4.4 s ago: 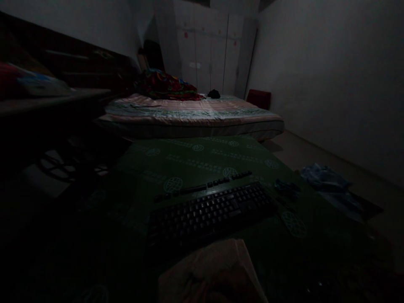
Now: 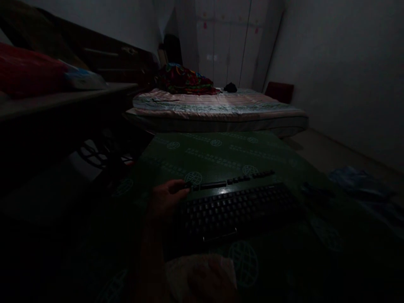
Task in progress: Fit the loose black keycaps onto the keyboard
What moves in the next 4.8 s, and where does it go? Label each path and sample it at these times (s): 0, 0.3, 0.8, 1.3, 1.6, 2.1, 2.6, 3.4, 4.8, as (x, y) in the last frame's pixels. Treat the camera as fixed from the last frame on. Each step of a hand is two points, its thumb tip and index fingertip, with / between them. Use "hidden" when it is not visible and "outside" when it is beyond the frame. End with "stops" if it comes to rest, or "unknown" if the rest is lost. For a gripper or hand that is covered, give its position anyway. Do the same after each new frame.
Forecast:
small black keycap: (188, 186) hidden hidden hidden hidden hidden (176, 250) (178, 249) (180, 248)
left hand: (190, 190)/(188, 185) (229, 219)/(234, 217) (239, 234)/(240, 233) (233, 236)/(237, 232) (188, 236)/(193, 229) (170, 245)/(174, 240) (174, 249)/(175, 244) (176, 252)/(178, 244) (178, 251)/(178, 242)
right hand: outside/(184, 293) (242, 255)/(239, 233) (245, 240)/(238, 230) (240, 232)/(234, 221) (225, 242)/(220, 233) (195, 247)/(191, 244) (187, 250)/(185, 247) stops

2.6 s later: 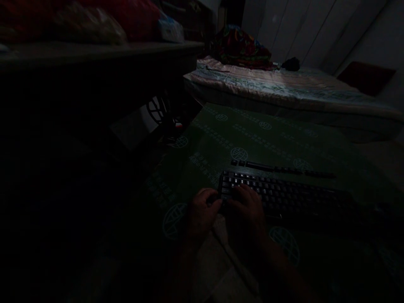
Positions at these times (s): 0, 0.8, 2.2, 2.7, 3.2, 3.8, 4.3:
left hand: (219, 201)/(220, 197) (221, 204)/(223, 198) (222, 203)/(222, 196) (220, 202)/(220, 195) (223, 203)/(222, 192) stops
right hand: (229, 205)/(227, 203) (228, 206)/(225, 201) (229, 207)/(225, 203) (236, 207)/(232, 199) (238, 205)/(235, 197) (238, 205)/(234, 198) (262, 196)/(259, 186)

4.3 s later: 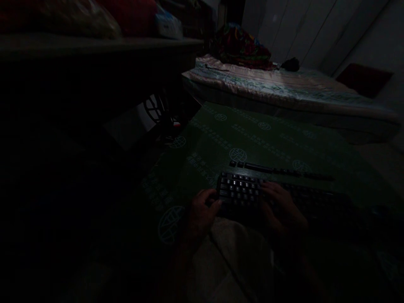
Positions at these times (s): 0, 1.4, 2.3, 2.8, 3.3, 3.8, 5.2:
small black keycap: (232, 163) (235, 157) (227, 202) (229, 203) (230, 203) hidden hidden
left hand: (219, 201)/(219, 194) (218, 201)/(220, 195) (223, 206)/(222, 195) (226, 207)/(223, 191) (226, 205)/(222, 187) (227, 204)/(220, 186) (219, 197)/(216, 187)
right hand: (262, 200)/(258, 190) (237, 160)/(235, 163) (236, 213)/(229, 208) (236, 214)/(230, 209) (234, 214)/(230, 208) (243, 216)/(238, 208) (243, 163)/(242, 164)

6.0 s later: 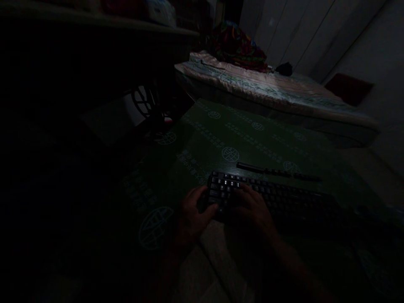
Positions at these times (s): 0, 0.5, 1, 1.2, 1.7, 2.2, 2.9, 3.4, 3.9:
small black keycap: (230, 199) (229, 204) (232, 207) hidden hidden hidden hidden hidden hidden
left hand: (213, 203)/(209, 189) (223, 210)/(215, 186) (223, 208)/(214, 184) (223, 208)/(213, 182) (223, 206)/(211, 179) (222, 202)/(212, 179) (209, 244)/(201, 220) (211, 246)/(204, 223) (213, 247)/(205, 223)
right hand: (230, 211)/(230, 211) (230, 211)/(232, 210) (235, 216)/(231, 212) (235, 219)/(230, 213) (253, 241)/(243, 229) (250, 297)/(240, 279) (256, 302)/(241, 282) (253, 298)/(240, 282) (255, 300)/(241, 282)

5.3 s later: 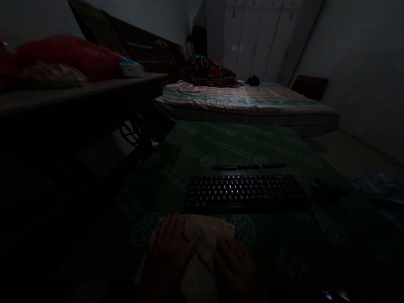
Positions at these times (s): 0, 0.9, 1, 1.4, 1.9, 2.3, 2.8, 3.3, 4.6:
left hand: (191, 239)/(186, 222) (190, 240)/(186, 224) (189, 240)/(187, 225) (187, 242)/(189, 229) (186, 241)/(188, 229) (187, 241)/(189, 228) (186, 240)/(190, 229) (184, 242)/(185, 232) (189, 166)/(189, 165)
right hand: (223, 268)/(216, 256) (221, 264)/(215, 255) (221, 263)/(215, 255) (218, 261)/(213, 254) (218, 256)/(214, 253) (220, 256)/(214, 251) (219, 254)/(214, 250) (218, 254)/(213, 251) (228, 169)/(229, 170)

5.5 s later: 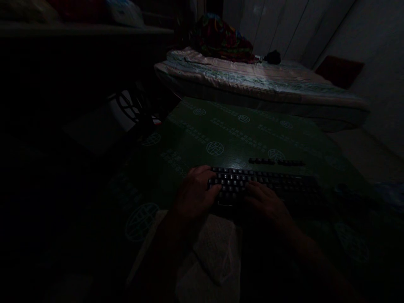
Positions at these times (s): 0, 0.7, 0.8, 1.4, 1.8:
left hand: (217, 185)/(219, 182) (218, 204)/(221, 201) stops
right hand: (247, 202)/(243, 203) (239, 207)/(236, 202) (241, 207)/(237, 202) (245, 208)/(239, 201) (245, 209)/(239, 202)

